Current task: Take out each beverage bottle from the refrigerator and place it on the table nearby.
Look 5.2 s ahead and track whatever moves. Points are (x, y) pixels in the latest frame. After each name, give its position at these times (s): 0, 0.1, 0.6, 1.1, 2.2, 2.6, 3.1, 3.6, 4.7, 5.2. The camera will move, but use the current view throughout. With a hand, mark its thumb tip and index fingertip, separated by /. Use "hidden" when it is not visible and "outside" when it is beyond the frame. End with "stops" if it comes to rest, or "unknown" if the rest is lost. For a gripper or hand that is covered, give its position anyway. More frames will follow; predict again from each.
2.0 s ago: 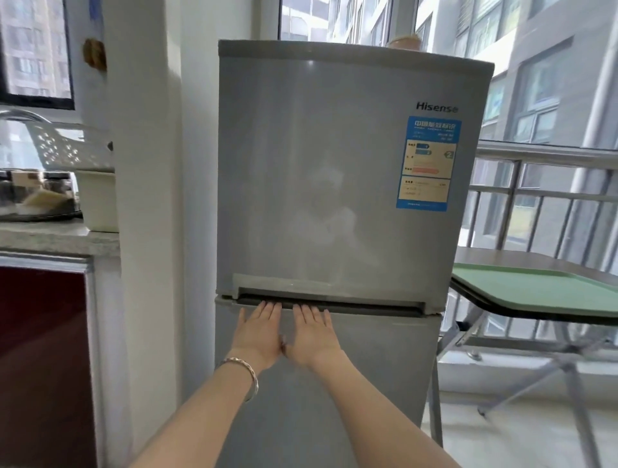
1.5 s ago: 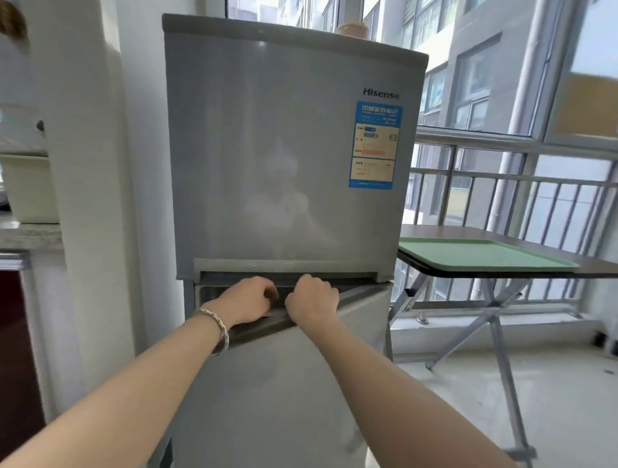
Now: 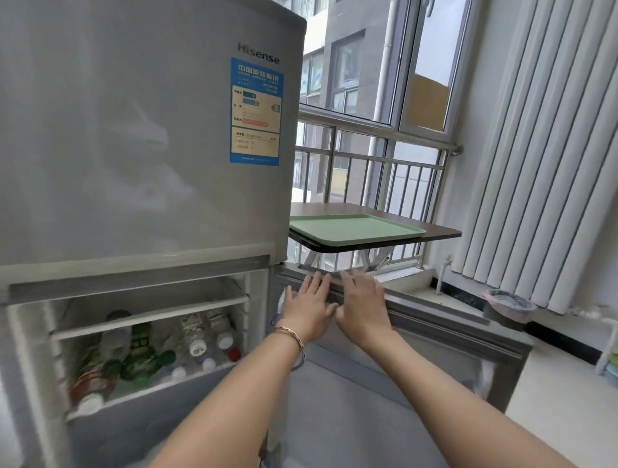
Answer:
gray lower refrigerator door: (391, 396) (394, 395) (374, 354) stops
tea bottle with white cap and green neck band: (219, 328) (219, 328) (219, 328) (217, 324) (220, 344) (282, 241) (335, 183) (303, 189) stops
left hand: (334, 302)/(328, 272) (307, 302)/(300, 271) (221, 342)/(211, 323) (207, 343)/(195, 328) (236, 345)/(226, 330) (296, 239)/(282, 235) (328, 183)/(330, 190) (318, 187)/(307, 196) (226, 277)/(225, 294) (186, 330)/(183, 346)
right hand: (339, 306)/(344, 274) (313, 305)/(309, 281) (220, 366)/(223, 348) (210, 353)/(211, 336) (214, 290)/(222, 277) (292, 233)/(300, 213) (322, 208)/(347, 192) (298, 206)/(308, 198) (224, 292)/(221, 293) (193, 362)/(190, 342)

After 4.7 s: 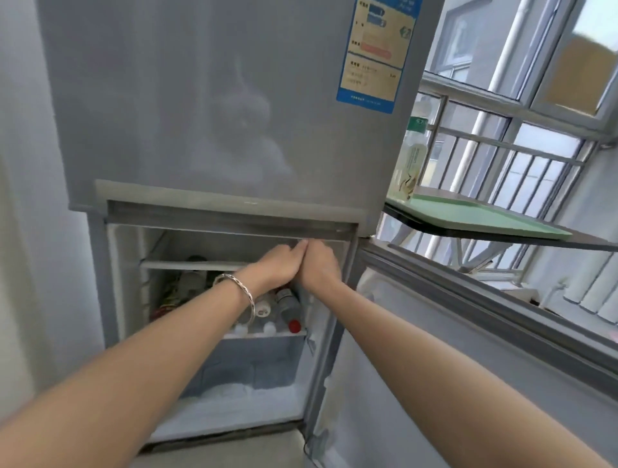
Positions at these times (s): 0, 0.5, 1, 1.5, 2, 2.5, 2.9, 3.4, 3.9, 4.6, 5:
white-capped bottle with yellow label: (262, 304) (262, 293) (265, 300) (286, 303) (383, 204) (480, 138) (449, 165) (448, 162) (442, 164) stops
left hand: (306, 239)/(300, 258) (255, 287)/(250, 303) (252, 294)/(247, 300) (297, 303)/(289, 277) (411, 178)/(383, 178) (453, 133)/(444, 157) (448, 155)/(431, 174) (447, 154)/(428, 171) (367, 178)/(360, 212) (226, 280)/(224, 310) (217, 295)/(215, 317)
right hand: (301, 255)/(297, 256) (257, 321)/(257, 301) (275, 308)/(267, 289) (283, 264)/(288, 248) (362, 222)/(374, 216) (454, 156)/(492, 150) (427, 169)/(452, 167) (456, 165)/(455, 166) (362, 196)/(355, 201) (233, 315)/(233, 318) (235, 318)/(232, 302)

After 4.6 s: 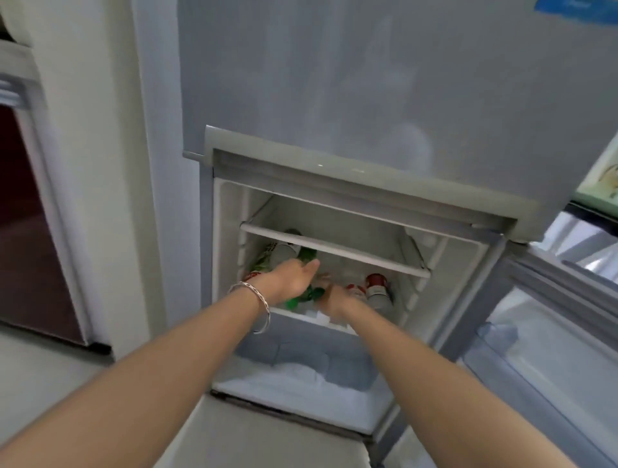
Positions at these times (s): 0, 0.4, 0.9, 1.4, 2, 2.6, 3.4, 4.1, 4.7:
unlabeled clear bottle with green cap: (326, 282) (329, 286) (350, 285) (513, 265) outside outside outside stops
left hand: (317, 259)/(310, 292) (306, 274)/(299, 296) (358, 287)/(359, 267) (575, 237)/(532, 182) outside outside outside (322, 256)/(311, 270) (270, 273)/(271, 281)
right hand: (318, 299)/(318, 302) (320, 303)/(319, 285) (351, 259)/(359, 235) (603, 154)/(595, 128) outside outside outside (307, 286)/(307, 285) (261, 286)/(264, 279)

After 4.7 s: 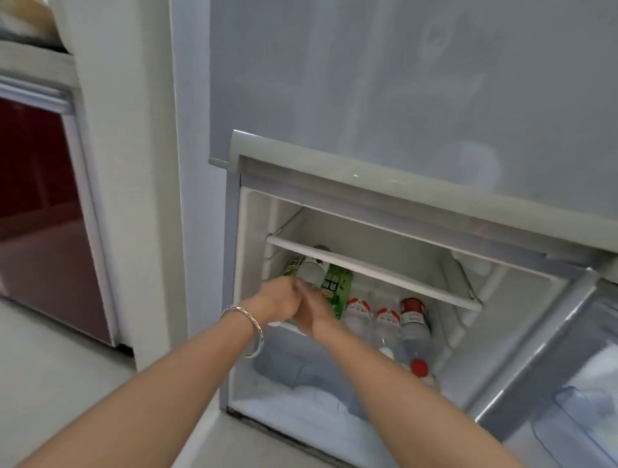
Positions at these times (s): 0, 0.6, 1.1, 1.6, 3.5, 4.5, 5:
green-capped bottle with green and white label: (311, 273) (336, 306) outside hidden outside stops
red-capped bottle with red and white label: (415, 331) (415, 331) (415, 331) (415, 331) (415, 331) (418, 338) (416, 357)
left hand: (295, 291)/(296, 299) (354, 309)/(355, 282) outside unknown
right hand: (286, 303)/(289, 295) (337, 262)/(361, 223) outside outside (416, 319)/(419, 307) (406, 393)/(410, 355) (422, 351)/(423, 311)

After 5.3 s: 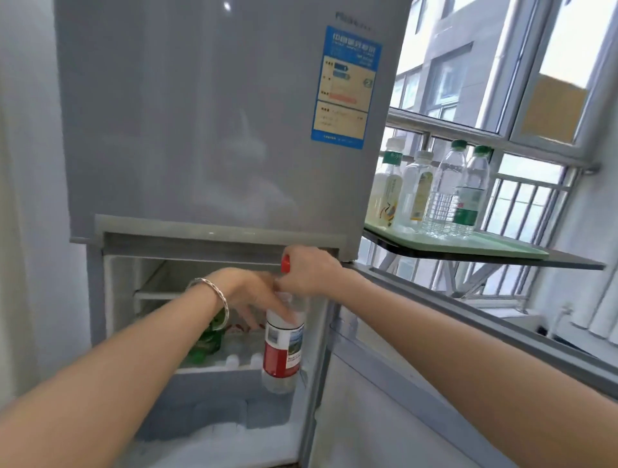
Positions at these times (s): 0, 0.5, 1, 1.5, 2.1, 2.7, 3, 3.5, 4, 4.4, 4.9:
red-capped bottle with red and white label: (284, 330) (391, 207) (439, 173) (405, 178) stops
white-capped water bottle with red-patterned label: (257, 345) (257, 345) (257, 345) (257, 345) (257, 345) (257, 345) (257, 337) (269, 339) (292, 324) (343, 265) (459, 170)
left hand: (294, 326)/(296, 301) (414, 179)/(402, 180) (447, 156)/(405, 150) (423, 193)/(401, 190) (384, 207)/(379, 224) (262, 330)/(258, 335) (236, 357)/(230, 349) (243, 353)/(235, 342) (307, 317)/(294, 283) (363, 255)/(345, 215) (447, 174)/(431, 170)
right hand: (275, 283)/(288, 275) (400, 167)/(390, 185) (413, 218)/(415, 199) (393, 215)/(395, 207) (365, 221)/(372, 223) (264, 343)/(271, 337) (254, 368)/(252, 348) (273, 344)/(264, 325) (290, 262)/(294, 259) (354, 225)/(362, 205) (427, 217)/(442, 200)

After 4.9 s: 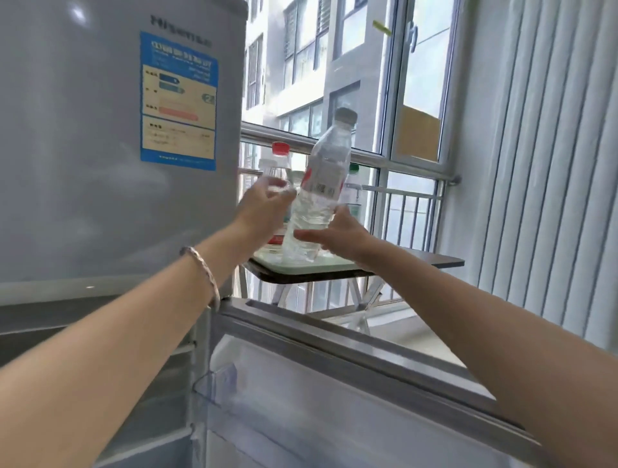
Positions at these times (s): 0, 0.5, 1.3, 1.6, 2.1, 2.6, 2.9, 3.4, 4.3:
white-capped water bottle with red-patterned label: (320, 188) (307, 202) stops
white-capped water bottle with red-patterned label: (90, 433) (90, 433) (90, 433) (90, 433) (90, 433) (84, 434) (80, 423) (117, 389) (331, 184)
left hand: (298, 192)/(288, 189) (319, 231)/(311, 229) (154, 324)/(161, 328) (62, 434)/(78, 429) outside/(58, 463) outside (54, 465)/(52, 442) (138, 374)/(112, 363) (321, 200)/(327, 202)
right hand: (290, 239)/(310, 219) (309, 243)/(306, 243) (161, 319)/(148, 330) (72, 422)/(67, 433) outside outside/(71, 465) (88, 427)/(68, 404) (109, 351)/(107, 290) (322, 206)/(336, 189)

